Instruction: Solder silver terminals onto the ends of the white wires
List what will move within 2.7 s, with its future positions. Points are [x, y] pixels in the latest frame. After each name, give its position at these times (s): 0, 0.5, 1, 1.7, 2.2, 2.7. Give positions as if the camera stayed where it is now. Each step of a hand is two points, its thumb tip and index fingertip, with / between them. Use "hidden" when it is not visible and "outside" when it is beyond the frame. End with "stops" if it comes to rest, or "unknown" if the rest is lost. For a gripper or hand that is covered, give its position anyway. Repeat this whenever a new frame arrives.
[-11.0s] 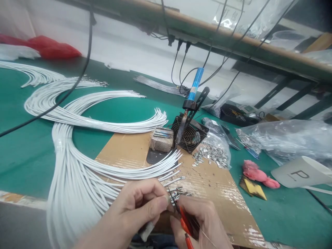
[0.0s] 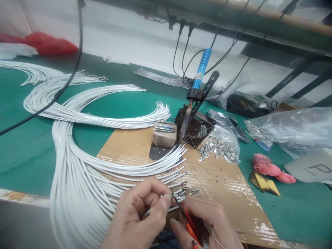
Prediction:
red-handled pliers: hidden [189, 223] [199, 214] [189, 220] [188, 220] [223, 203]
white wire with silver terminal: [162, 201] [161, 201] [165, 198] [165, 201] [164, 204] [160, 190]
left hand: [171, 192]/[166, 209] [171, 190]/[168, 204] [174, 190]/[168, 206] [171, 190]/[164, 209] [176, 193]/[163, 207] [161, 184]/[156, 203]

